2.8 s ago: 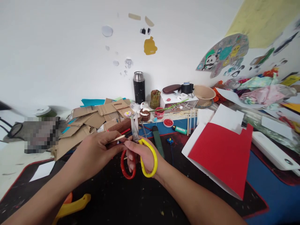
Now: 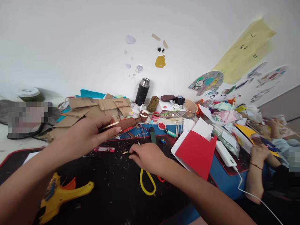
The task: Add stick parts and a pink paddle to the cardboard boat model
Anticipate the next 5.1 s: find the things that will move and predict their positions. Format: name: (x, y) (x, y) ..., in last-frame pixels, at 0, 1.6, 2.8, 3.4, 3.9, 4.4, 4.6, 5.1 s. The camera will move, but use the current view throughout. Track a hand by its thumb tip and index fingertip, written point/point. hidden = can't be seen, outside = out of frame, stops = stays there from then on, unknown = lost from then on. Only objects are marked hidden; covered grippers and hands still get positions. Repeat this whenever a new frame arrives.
long thin wooden stick: hidden (118, 133) (124, 134) (124, 135) (123, 135) (120, 134) stops
short wooden stick piece: (125, 153) (130, 138) (134, 133) stops
right hand: (130, 157)/(131, 153) (130, 139)/(130, 141) (135, 132)/(132, 138) (138, 133)/(133, 138) (136, 134)/(133, 138) stops

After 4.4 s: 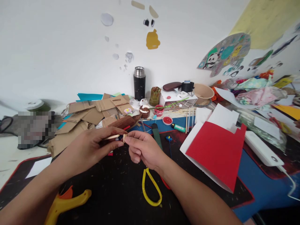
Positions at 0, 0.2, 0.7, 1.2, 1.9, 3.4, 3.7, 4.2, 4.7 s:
long thin wooden stick: (109, 137) (108, 137) (108, 137) (110, 137) (111, 141) (110, 142) (110, 141) (116, 148) (113, 144)
short wooden stick piece: (124, 137) (124, 138) (124, 138) (124, 139) (123, 139) (123, 139) (123, 140) (131, 132) (130, 133)
short wooden stick piece: (123, 139) hidden hidden hidden (122, 139) (122, 140) (121, 141) (121, 152) (128, 152)
left hand: (120, 140)/(125, 137) (121, 140)/(127, 135) (121, 140)/(125, 136) (121, 140)/(124, 138) (119, 142)/(125, 137) (119, 142)/(123, 138) (118, 142)/(123, 138) (119, 153)/(119, 152) (118, 147)/(120, 147)
right hand: (122, 137)/(126, 141) (122, 138)/(125, 141) (121, 138)/(126, 142) (120, 139)/(126, 143) (121, 138)/(125, 142) (119, 139)/(125, 141) (119, 139)/(125, 141) (130, 131)/(133, 132) (129, 131)/(132, 133)

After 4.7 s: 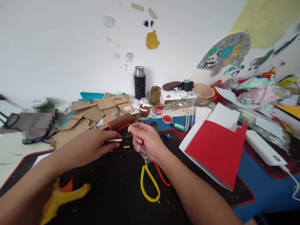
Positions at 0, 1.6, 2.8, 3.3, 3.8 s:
long thin wooden stick: (112, 140) (105, 121) (95, 105) (110, 106) (117, 104)
brown cardboard boat model: (120, 124) (115, 125) (115, 127) stops
left hand: (118, 143)/(119, 144) (113, 123)/(109, 116) (95, 109)/(102, 99) (96, 112)/(123, 110) (102, 112)/(120, 114)
right hand: (127, 126)/(130, 129) (127, 128)/(130, 131) (125, 129)/(129, 131) (125, 129)/(128, 133) (123, 131)/(127, 134)

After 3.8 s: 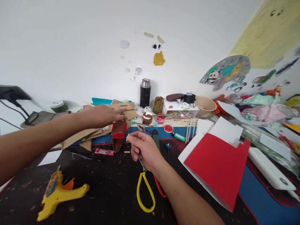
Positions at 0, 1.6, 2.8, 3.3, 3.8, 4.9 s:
long thin wooden stick: (123, 111) (112, 125) (105, 122) hidden hidden (92, 118)
short wooden stick piece: (128, 137) (126, 138) (124, 140) (123, 141) (122, 143) (121, 145)
left hand: (108, 116)/(125, 120) (115, 130)/(125, 122) (115, 128)/(124, 122) unknown
right hand: (126, 136)/(129, 139) (125, 137)/(128, 140) (122, 139)/(126, 142) (121, 141)/(125, 143) (119, 142)/(124, 145) (117, 143)/(123, 146)

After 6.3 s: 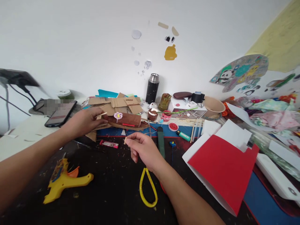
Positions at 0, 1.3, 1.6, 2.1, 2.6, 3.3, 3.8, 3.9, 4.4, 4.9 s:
long thin wooden stick: (100, 115) (92, 131) (93, 133) (94, 133) (95, 134) (96, 134) (95, 134) (95, 134) (95, 133) (97, 130)
short wooden stick piece: (125, 141) (130, 133) stops
brown cardboard boat model: (126, 121) (123, 128) (124, 129) (124, 129) (124, 129) (124, 129) (124, 130) (124, 130) (124, 129) (123, 127)
left hand: (107, 119)/(103, 121) (104, 136)/(100, 137) (105, 136)/(101, 138) (105, 137)/(101, 138) (106, 137)/(103, 138) (106, 138)/(103, 138) (106, 137)/(103, 138) (106, 138)/(103, 138) (106, 137)/(102, 137) (102, 131)/(99, 133)
right hand: (122, 139)/(127, 141) (129, 133)/(131, 135) (130, 132)/(132, 134) (131, 130)/(132, 133) (131, 130)/(132, 133) (131, 130)/(132, 133) (130, 131)/(132, 134) stops

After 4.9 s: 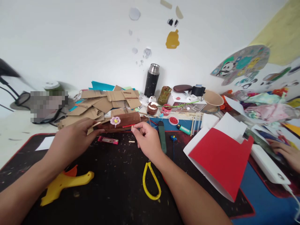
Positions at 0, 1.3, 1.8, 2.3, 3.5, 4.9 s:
long thin wooden stick: (94, 126) (111, 134) (110, 130) (108, 126) (113, 128) (118, 131)
short wooden stick piece: (132, 128) (125, 135) (126, 136) (126, 130) (129, 131) (131, 131)
left hand: (100, 127)/(96, 129) (117, 134)/(122, 131) unknown
right hand: (131, 128)/(132, 131) (118, 137)/(125, 139) (118, 137)/(126, 138) (123, 132)/(128, 135) (129, 127)/(132, 134) (132, 127)/(133, 135)

